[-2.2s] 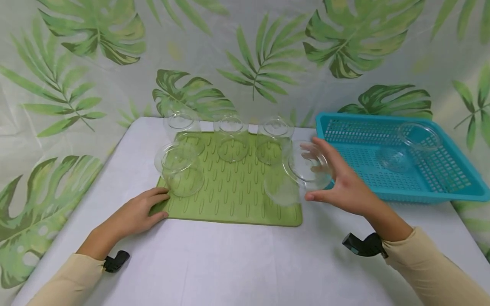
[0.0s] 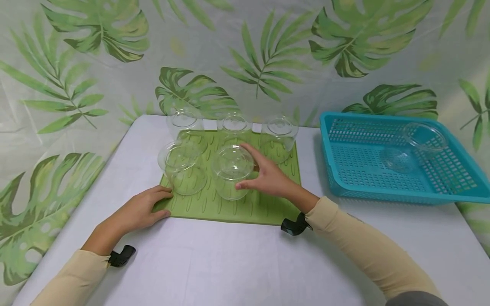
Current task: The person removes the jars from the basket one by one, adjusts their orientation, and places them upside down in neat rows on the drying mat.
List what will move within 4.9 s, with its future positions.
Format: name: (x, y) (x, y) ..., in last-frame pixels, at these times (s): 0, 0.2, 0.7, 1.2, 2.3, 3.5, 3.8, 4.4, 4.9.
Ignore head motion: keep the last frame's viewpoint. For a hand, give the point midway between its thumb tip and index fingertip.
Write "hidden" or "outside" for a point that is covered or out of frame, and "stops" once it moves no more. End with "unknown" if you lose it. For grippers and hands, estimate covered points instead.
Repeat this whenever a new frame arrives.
right hand: (240, 164) (240, 163) (237, 161) (237, 162) (266, 165) (387, 113) (419, 117) (430, 135) (426, 136)

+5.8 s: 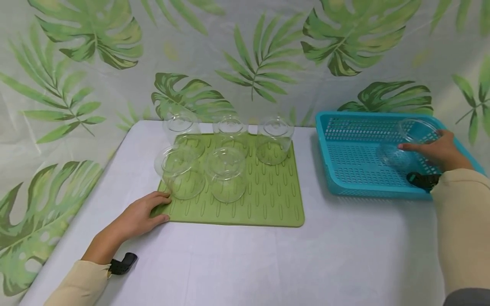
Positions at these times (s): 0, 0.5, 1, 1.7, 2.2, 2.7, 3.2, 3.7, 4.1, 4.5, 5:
clear plastic jar: (407, 143) (409, 144) (405, 130) (412, 117) (387, 110) (358, 120) (318, 149) (291, 171) (291, 175) (292, 173) (285, 170)
right hand: (425, 136) (427, 136) (422, 116) (425, 105) (396, 100) (362, 110) (322, 144) (296, 165) (296, 171) (295, 168) (289, 168)

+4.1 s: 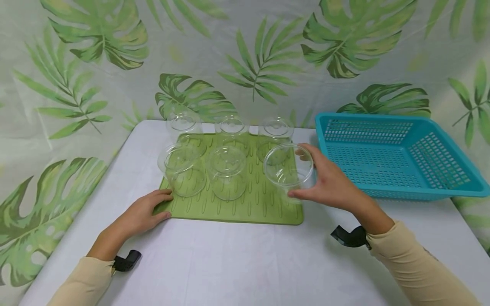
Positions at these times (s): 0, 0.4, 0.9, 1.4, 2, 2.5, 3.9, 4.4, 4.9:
clear plastic jar: (289, 172) (290, 170) (284, 168) (280, 167) (274, 174) (275, 174) (276, 177) (287, 168) (290, 169)
left hand: (176, 204) (155, 197) (158, 161) (231, 161) (270, 171) (271, 173) (255, 168) (257, 158) (255, 166)
right hand: (295, 170) (294, 167) (288, 166) (281, 167) (272, 177) (271, 179) (297, 179) (315, 162) (320, 163)

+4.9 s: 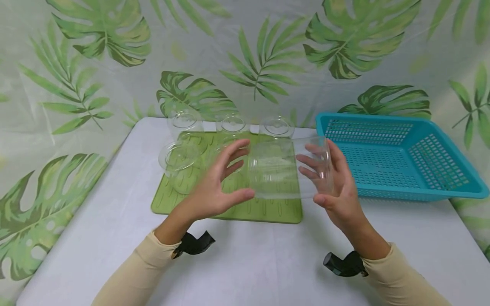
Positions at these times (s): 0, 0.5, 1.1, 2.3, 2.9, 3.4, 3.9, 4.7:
clear plastic jar: (291, 168) (311, 170) (318, 165) (310, 160) (291, 164) (277, 169) stops
left hand: (256, 165) (189, 188) (164, 196) (174, 201) stops
right hand: (320, 163) (335, 166) (338, 164) (326, 158) (299, 156) (282, 160) (277, 165) (285, 162)

